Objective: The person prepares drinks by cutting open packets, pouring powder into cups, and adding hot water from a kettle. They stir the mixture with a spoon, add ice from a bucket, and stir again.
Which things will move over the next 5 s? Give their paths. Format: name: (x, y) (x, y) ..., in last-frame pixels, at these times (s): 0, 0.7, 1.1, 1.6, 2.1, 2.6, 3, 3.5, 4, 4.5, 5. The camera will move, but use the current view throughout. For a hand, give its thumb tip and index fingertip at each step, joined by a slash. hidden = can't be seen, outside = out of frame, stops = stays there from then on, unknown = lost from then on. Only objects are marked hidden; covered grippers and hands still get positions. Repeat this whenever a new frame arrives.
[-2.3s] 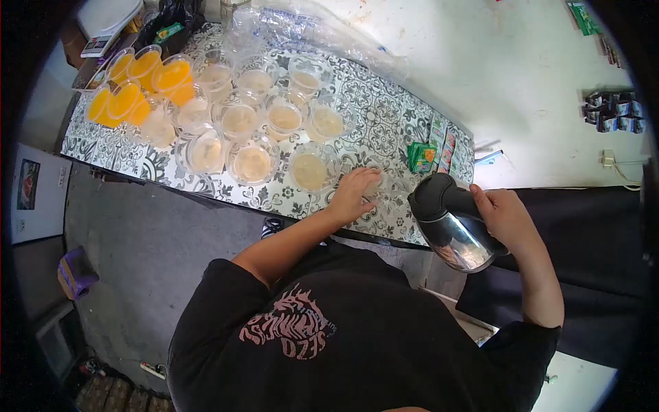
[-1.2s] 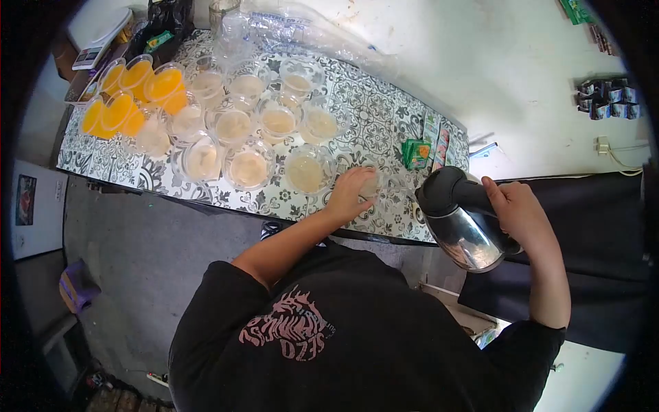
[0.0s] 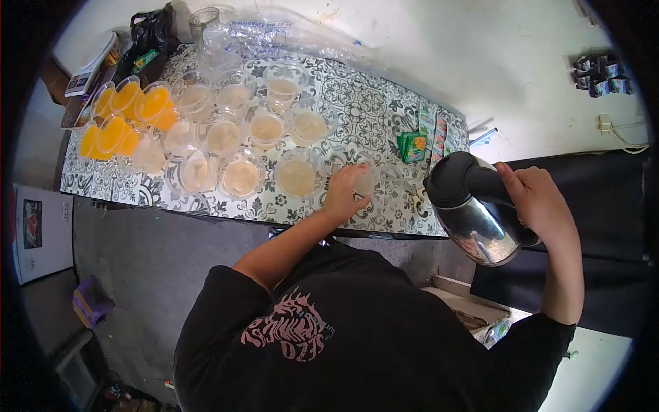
steel electric kettle with black handle: (475, 208) (461, 187) (459, 186) (445, 187) (447, 200) (455, 196) (446, 150) (383, 89) (380, 84) stops
clear plastic cup: (367, 181) (372, 177) (372, 178) (371, 177) (372, 178) (373, 179) (370, 177) (372, 178) (370, 179) (372, 179) (401, 190)
metal spoon: hidden hidden hidden hidden hidden hidden (452, 210) (452, 210) (452, 210) (456, 212) (480, 215)
left hand: (368, 198)/(366, 171) (371, 198)/(360, 162) (370, 198)/(362, 166) (370, 199)/(360, 165) (370, 198)/(360, 165) (369, 198)/(360, 165) (370, 197)/(360, 164) (374, 198)/(366, 169) (375, 199)/(365, 167) (376, 191)/(366, 153) (406, 203)/(395, 171)
right hand: (498, 166)/(514, 197) (513, 160)/(504, 188) (490, 155)/(495, 181) (450, 148)/(474, 168) (447, 159)/(474, 176) (481, 150)/(492, 183) (497, 121)/(489, 143) (430, 91)/(414, 107) (456, 210)/(459, 208) (455, 219)/(459, 217) (482, 206)/(481, 207)

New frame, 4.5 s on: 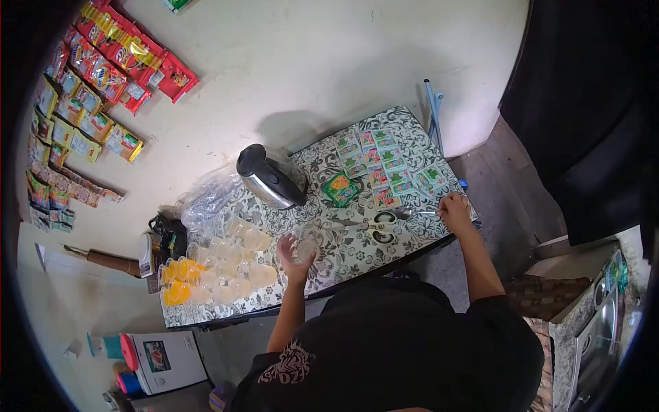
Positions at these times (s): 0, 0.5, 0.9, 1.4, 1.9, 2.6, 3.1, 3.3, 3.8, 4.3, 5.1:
clear plastic cup: (304, 248) (316, 247) (342, 252) (323, 231) (304, 207) (313, 206) (304, 220) (295, 249) (255, 347) outside outside
metal spoon: (418, 213) (417, 208) (341, 226) (325, 218) (307, 195) (322, 203) (284, 220) (280, 259) (249, 357) outside outside
left hand: (314, 254)/(284, 236) (332, 252)/(296, 239) (363, 251)/(323, 249) (342, 224)/(301, 232) (322, 197)/(284, 211) (328, 199)/(293, 209) (324, 215)/(283, 218) (317, 240)/(272, 241) (272, 343)/(235, 330) outside outside
right hand: (438, 214)/(442, 208) (435, 188)/(435, 189) (354, 181)/(348, 191) (338, 180)/(333, 188) (331, 153)/(317, 169) (349, 183)/(340, 197) (287, 188)/(290, 195) (280, 251)/(277, 250) (250, 343)/(251, 349) outside outside

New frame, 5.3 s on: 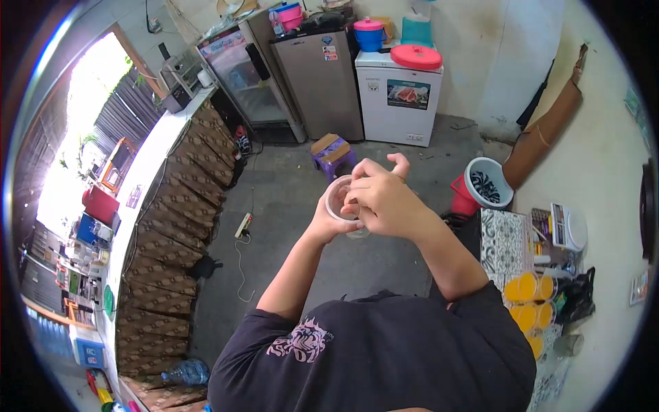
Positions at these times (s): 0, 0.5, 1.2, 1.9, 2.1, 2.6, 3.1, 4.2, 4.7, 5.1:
clear plastic cup: (346, 202) (355, 114) (407, 72) (465, 81) (482, 93) (495, 137) (496, 161) stops
metal spoon: (355, 207) (361, 104) (408, 62) (476, 72) (505, 126) (494, 180) (487, 194) (491, 202) (502, 189) (505, 170)
left hand: (365, 225)/(357, 178) (366, 126)/(361, 100) (410, 81)/(411, 66) (465, 88)/(467, 75) (479, 98)/(485, 89) (490, 141)/(501, 136) (491, 164)/(502, 160) stops
right hand: (355, 203)/(354, 205) (360, 100)/(361, 103) (408, 68)/(409, 66) (476, 78)/(478, 78) (507, 133)/(505, 131) (492, 183)/(492, 184) (490, 196)/(487, 195) (497, 211)/(494, 209) (509, 194)/(506, 193) (510, 173)/(509, 174)

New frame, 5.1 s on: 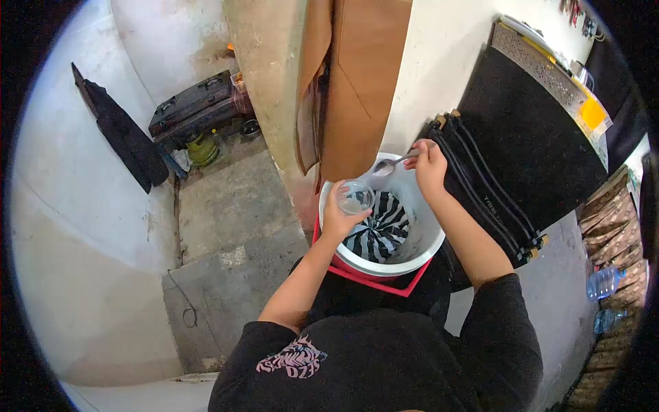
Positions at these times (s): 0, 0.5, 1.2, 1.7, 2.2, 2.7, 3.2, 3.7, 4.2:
clear plastic cup: (355, 198) (350, 199) (354, 202) (355, 203) (357, 203) (358, 203) (384, 192) (427, 190) (431, 187)
metal spoon: (397, 161) (365, 198) (361, 217) (374, 206) (388, 204) (383, 174) (394, 187) hidden hidden
left hand: (368, 212)/(343, 182) (365, 212)/(340, 180) (367, 215)/(343, 182) (370, 218)/(345, 184) (370, 220)/(346, 186) (372, 220)/(346, 186) (392, 213)/(377, 174) (378, 210)/(387, 204) (372, 211)/(381, 207)
right hand: (420, 142)/(412, 148) (365, 199)/(363, 198) (362, 208)/(357, 213) (392, 189)/(390, 193) (409, 185)/(405, 188) (401, 150)/(397, 151) (396, 193)/(403, 182) (413, 196)/(438, 183) (418, 192)/(440, 180)

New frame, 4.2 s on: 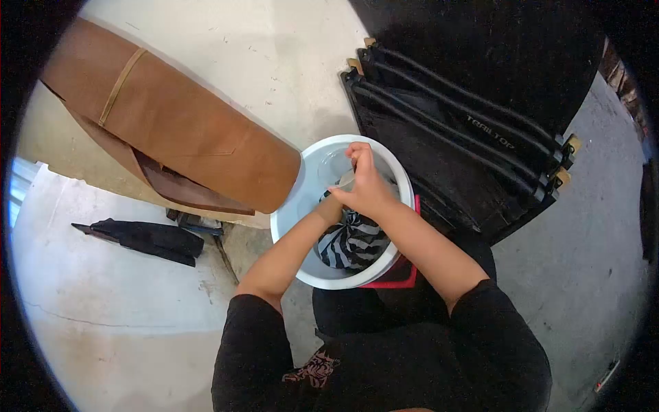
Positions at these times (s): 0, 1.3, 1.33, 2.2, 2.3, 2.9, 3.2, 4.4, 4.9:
clear plastic cup: (344, 173) (340, 173) (337, 174) (345, 165) (344, 165) (345, 165) (343, 166) (297, 216) (297, 213)
left hand: (344, 205)/(353, 195) (295, 183)/(296, 177) (299, 181)/(299, 174) (325, 234)/(326, 228) (328, 238)/(334, 223) (328, 220)/(325, 189) (308, 216)/(314, 208) (319, 239)/(298, 193) (315, 225)/(284, 194)
right hand: (332, 189)/(351, 158) (333, 191)/(343, 160) (332, 194)/(341, 162) (336, 183)/(351, 152) (336, 183)/(350, 152) (338, 179)/(356, 152) (337, 179)/(355, 150) (292, 237)/(299, 202) (299, 232)/(290, 236)

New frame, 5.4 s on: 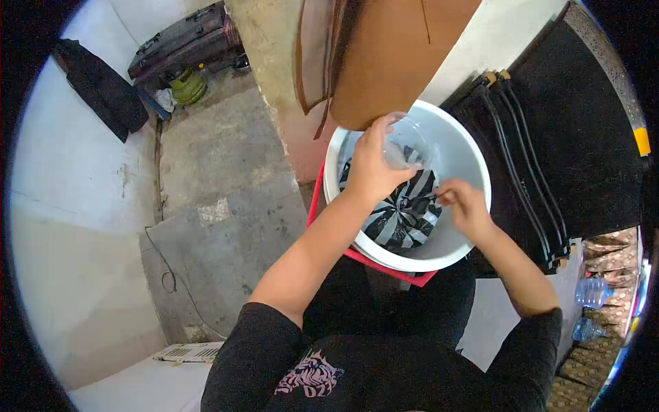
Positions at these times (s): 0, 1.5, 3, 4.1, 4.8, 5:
metal spoon: (425, 197) (432, 173) (404, 186) (400, 194) (408, 187) (418, 180)
right hand: (449, 193)/(444, 190) (455, 151)/(450, 150) (407, 183)/(402, 186) (398, 197)/(394, 203) (409, 182)/(403, 188) (423, 168)/(418, 174)

